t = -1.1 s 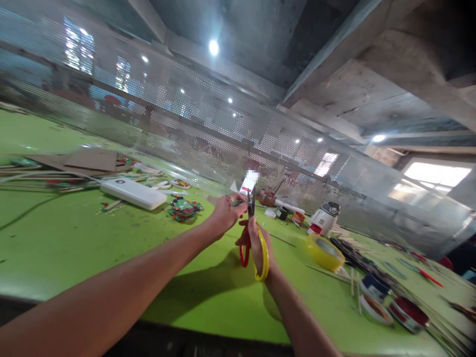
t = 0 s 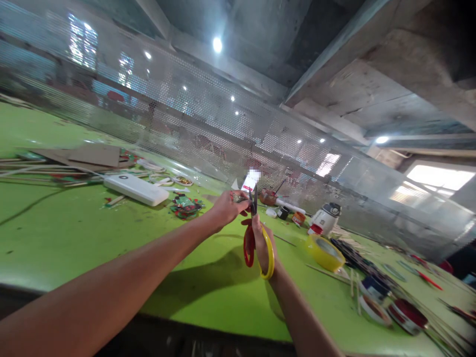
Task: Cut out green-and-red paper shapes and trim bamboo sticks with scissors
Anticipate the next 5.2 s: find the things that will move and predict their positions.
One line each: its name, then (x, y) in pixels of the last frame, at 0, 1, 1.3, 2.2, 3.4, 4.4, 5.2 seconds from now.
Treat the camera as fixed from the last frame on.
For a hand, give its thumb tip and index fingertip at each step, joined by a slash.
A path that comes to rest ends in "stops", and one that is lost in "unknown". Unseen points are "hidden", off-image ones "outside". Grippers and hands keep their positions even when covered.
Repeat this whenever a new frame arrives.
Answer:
red and yellow scissors: (255, 229) (249, 234) (249, 234) (254, 235) (281, 230) stops
small green-and-red paper piece: (239, 197) (232, 189) (233, 188) (234, 183) (255, 208) (246, 220) (231, 208)
left hand: (253, 204)/(251, 205) (243, 203)/(243, 201) (243, 201)/(242, 203) (243, 200)/(241, 198) (253, 219)/(248, 223) (250, 217)/(245, 220) (236, 202)/(232, 203)
right hand: (255, 215)/(242, 226) (250, 218)/(238, 230) (250, 218)/(238, 230) (243, 226)/(249, 233) (266, 209)/(255, 218) (241, 219)/(240, 229) (235, 210)/(230, 220)

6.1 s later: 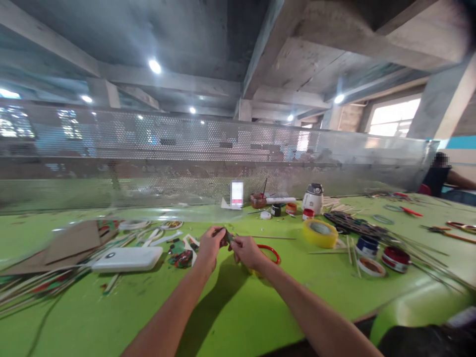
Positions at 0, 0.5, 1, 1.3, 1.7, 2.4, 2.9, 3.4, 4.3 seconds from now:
red and yellow scissors: (267, 254) (267, 254) (267, 254) (267, 254) (267, 254) (267, 254) (252, 259) (275, 266) (288, 255)
small green-and-red paper piece: (226, 238) (228, 239) (226, 236) (227, 237) (226, 237) (237, 241) (219, 225) (201, 222) (179, 214)
white paper offcut: (192, 249) (192, 249) (192, 249) (192, 249) (192, 249) (192, 249) (192, 249) (192, 255) (192, 267)
left hand: (228, 230)/(226, 230) (234, 233)/(230, 234) (232, 231)/(229, 231) (229, 227)/(228, 230) (228, 227)/(228, 231) (240, 247)/(238, 249) (224, 226)/(223, 234) (208, 220)/(206, 222) (181, 211)/(189, 215)
right hand: (230, 245)/(230, 253) (231, 241)/(230, 252) (231, 239)/(230, 251) (231, 241)/(232, 252) (232, 242)/(231, 251) (240, 242)/(245, 249) (249, 245)/(254, 247) (285, 268)/(278, 256) (202, 260)/(204, 250)

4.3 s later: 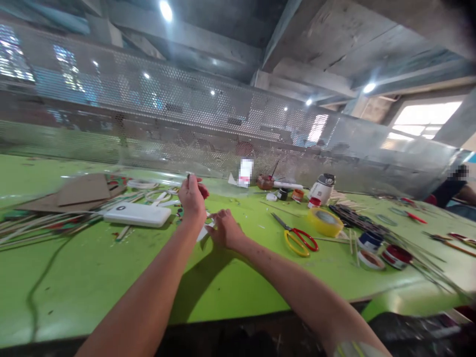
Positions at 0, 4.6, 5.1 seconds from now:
small green-and-red paper piece: (190, 178) (206, 183) (232, 217)
left hand: (193, 176)/(201, 182) (214, 187)/(209, 187) (239, 217)/(233, 227)
right hand: (208, 227)/(210, 218) (333, 275)/(331, 282) (278, 201)/(281, 199)

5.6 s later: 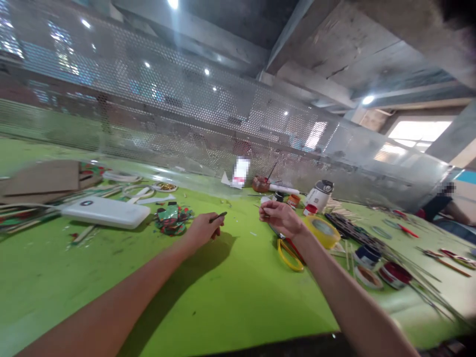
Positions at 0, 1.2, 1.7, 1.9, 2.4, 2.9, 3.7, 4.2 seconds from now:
small green-and-red paper piece: (219, 216) hidden hidden hidden (225, 239) (188, 200) (206, 214) (193, 210)
bunch of green-and-red paper cutouts: (173, 219) (173, 219) (167, 215) (168, 214) (213, 196) (211, 225) (210, 230) (206, 229)
left hand: (224, 218)/(222, 227) (228, 241)/(225, 244) unknown
right hand: (263, 208)/(260, 207) (201, 211)/(198, 212) (176, 237)/(171, 232) (177, 229)/(171, 227) (218, 197)/(219, 199) (226, 238)/(213, 224) (218, 234)/(215, 224) (229, 222)/(226, 215)

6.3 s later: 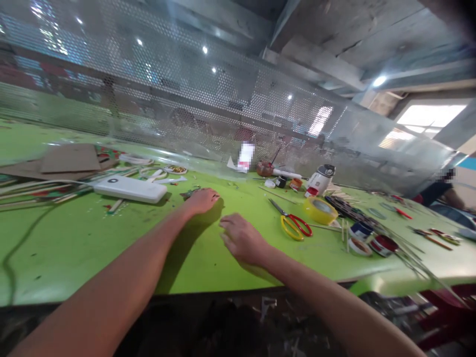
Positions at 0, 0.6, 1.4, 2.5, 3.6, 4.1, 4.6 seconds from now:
pair of bamboo sticks: hidden hidden hidden hidden hidden (357, 211) (242, 186)
single bamboo stick: hidden hidden hidden hidden hidden (362, 211) (261, 197)
right hand: (225, 234)/(221, 234) (332, 272)/(328, 272) (278, 204)/(278, 199) (352, 260)/(349, 271) unknown

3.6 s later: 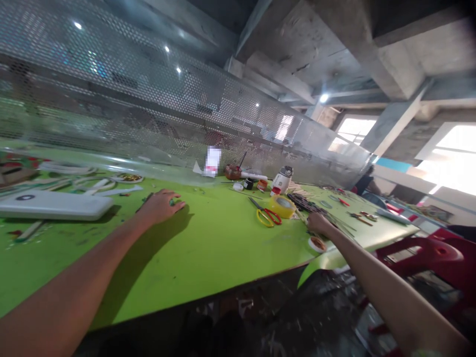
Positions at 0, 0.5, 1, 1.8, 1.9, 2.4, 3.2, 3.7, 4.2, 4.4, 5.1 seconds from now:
pair of bamboo sticks: hidden (310, 206) (206, 193) (194, 202) (194, 202) (197, 205) (192, 206) stops
single bamboo stick: hidden (314, 205) (226, 202) (204, 205) (206, 206) (210, 206) (209, 207) (204, 208) (207, 209) (204, 213) (196, 226)
left hand: (184, 203)/(178, 199) (182, 202)/(178, 199) (203, 201)/(210, 200) (196, 197)/(198, 200) (196, 197)/(199, 200) (199, 198)/(202, 202) (194, 196)/(198, 196) (192, 192)/(195, 193) (192, 192)/(193, 192) (190, 190)/(192, 191) (192, 192)/(195, 193)

